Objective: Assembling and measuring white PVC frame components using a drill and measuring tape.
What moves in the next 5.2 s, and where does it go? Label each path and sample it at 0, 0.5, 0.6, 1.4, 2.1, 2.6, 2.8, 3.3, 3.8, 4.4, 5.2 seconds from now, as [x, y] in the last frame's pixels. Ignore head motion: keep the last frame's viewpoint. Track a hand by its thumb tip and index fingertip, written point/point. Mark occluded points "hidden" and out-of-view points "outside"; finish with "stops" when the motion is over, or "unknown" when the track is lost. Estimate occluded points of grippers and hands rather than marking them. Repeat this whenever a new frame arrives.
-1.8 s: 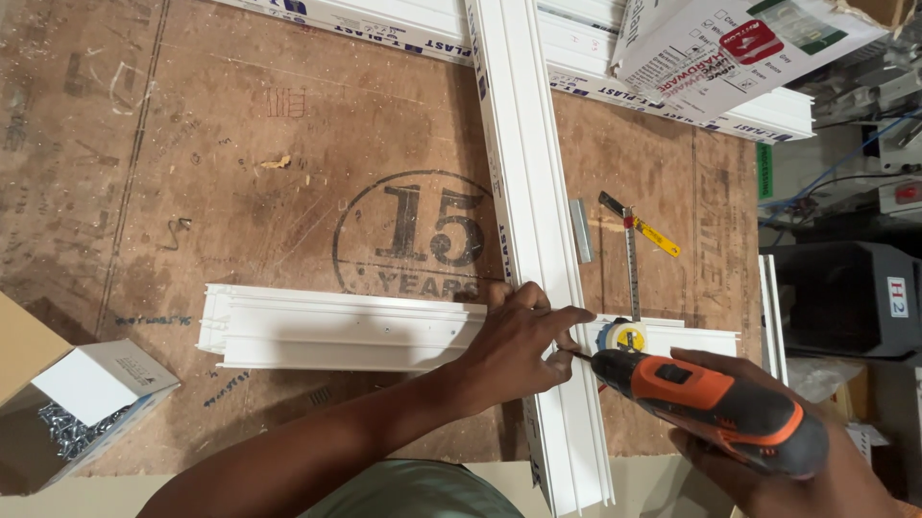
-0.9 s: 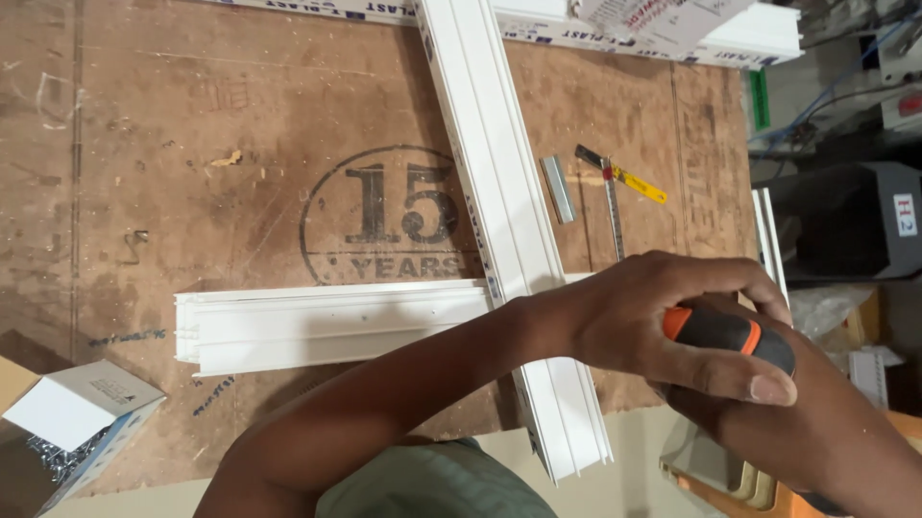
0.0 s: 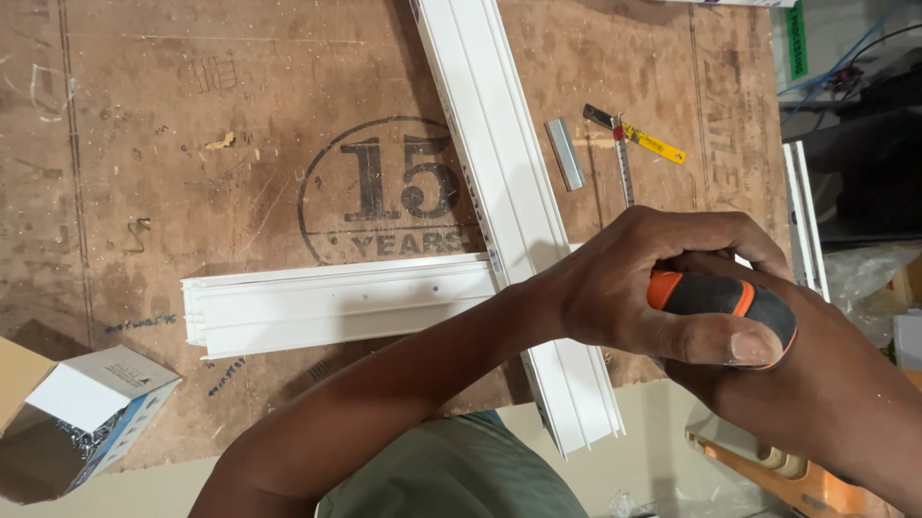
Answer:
orange and black cordless drill: [717, 305] [709, 302] [708, 302] [697, 330] [685, 327] [696, 340] [687, 353] [661, 369] [721, 386] [781, 354] [729, 256]
small metal screw: hidden hidden hidden hidden hidden hidden hidden hidden hidden [538, 283] [556, 228]
left hand: [760, 355]/[761, 293] [752, 347]/[757, 289] [751, 348]/[754, 288] [742, 371]/[756, 300] [734, 367]/[733, 295] [754, 402]/[741, 308] [601, 379]/[603, 316] [360, 418]/[355, 399] [364, 400]/[361, 390] [540, 292]/[546, 283] [553, 241]/[568, 210]
right hand: [674, 372]/[678, 312] [676, 370]/[680, 320] [678, 372]/[685, 333] [666, 382]/[655, 310] [655, 385]/[650, 310] [656, 391]/[654, 322] [662, 408]/[642, 338] [648, 433]/[622, 364] [680, 457]/[661, 373] [726, 407]/[714, 336] [672, 318]/[665, 259]

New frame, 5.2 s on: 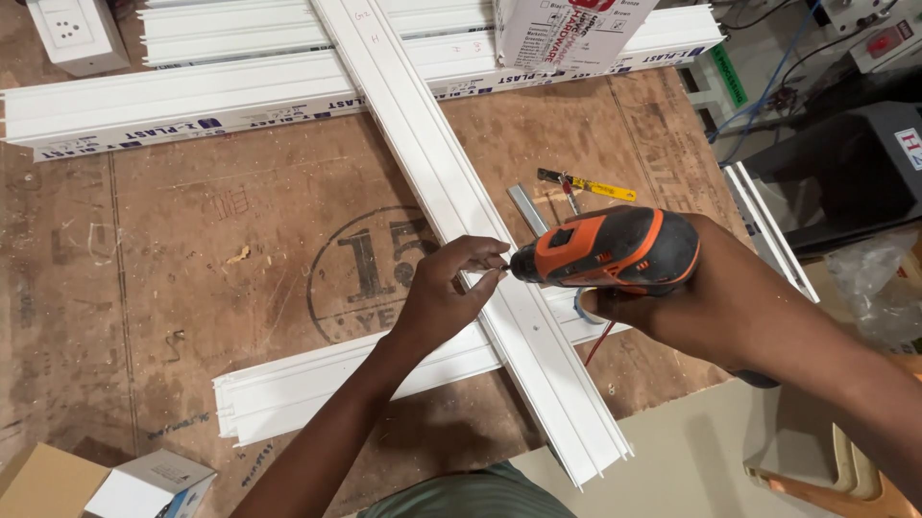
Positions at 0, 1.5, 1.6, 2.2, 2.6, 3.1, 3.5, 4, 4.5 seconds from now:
orange and black cordless drill: [612, 250] [596, 245] [597, 238] [596, 242] [589, 240] [587, 242] [586, 240] [585, 239] [579, 237]
left hand: [503, 277]/[506, 249] [627, 212]/[650, 172] [616, 206]/[645, 185] [604, 207]/[640, 186] [593, 209]/[629, 189] [589, 209]/[621, 195] [587, 211]/[619, 198] [589, 211]/[618, 198] [581, 210]/[613, 196]
right hand: [583, 310]/[570, 266] [571, 296]/[581, 263] [571, 297]/[583, 268] [578, 298]/[588, 264] [577, 300]/[583, 269] [578, 298]/[582, 265] [575, 298]/[577, 265] stops

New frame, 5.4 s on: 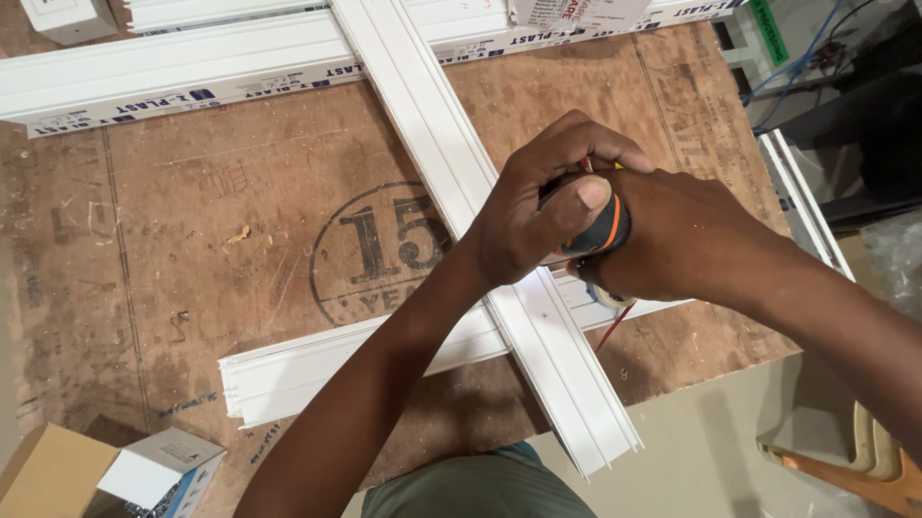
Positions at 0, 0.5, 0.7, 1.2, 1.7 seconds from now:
orange and black cordless drill: [592, 222] [582, 235] [642, 251] [838, 308] [701, 322]
long white PVC profile with screws: [445, 155] [445, 155] [445, 155] [460, 154] [471, 157]
left hand: [594, 197]/[628, 178] [530, 157]/[584, 141] [519, 161]/[542, 160] [545, 194]/[533, 180] [538, 210]/[542, 187]
right hand: [579, 273]/[590, 241] [581, 296]/[584, 241] [624, 311]/[599, 248] [794, 313]/[816, 246] [675, 354]/[724, 316]

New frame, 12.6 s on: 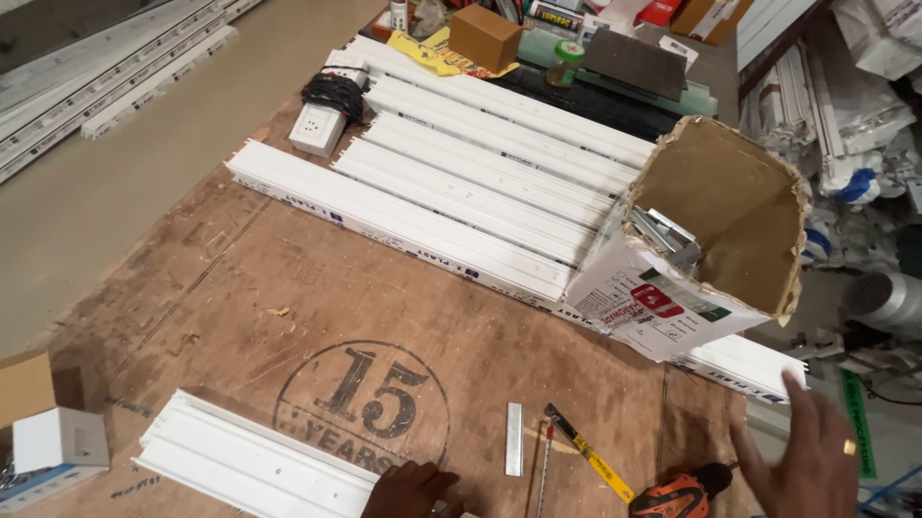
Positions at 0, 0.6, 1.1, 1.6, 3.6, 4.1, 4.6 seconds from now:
long white PVC profile with printed film: [483, 259] [483, 259] [483, 259] [483, 259] hidden [448, 207] [496, 206]
open white cardboard hardware box: [694, 242] [700, 245] [711, 208] [690, 170] [709, 148] stops
left hand: [458, 506]/[451, 480] [455, 502]/[446, 482] [448, 505]/[445, 489] [439, 498]/[434, 505] unknown
right hand: [732, 428]/[785, 376] [692, 321]/[719, 291] [714, 260]/[732, 228] [710, 211]/[717, 191] unknown

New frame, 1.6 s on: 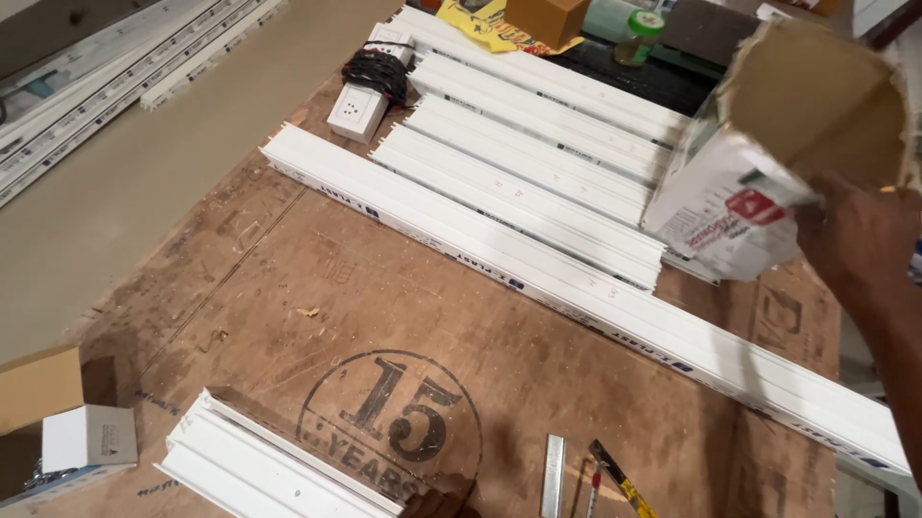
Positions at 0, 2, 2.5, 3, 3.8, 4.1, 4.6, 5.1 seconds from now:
long white PVC profile with printed film: [547, 279] hidden [484, 205] [540, 199] [529, 290] stops
open white cardboard hardware box: [778, 155] [802, 127] stops

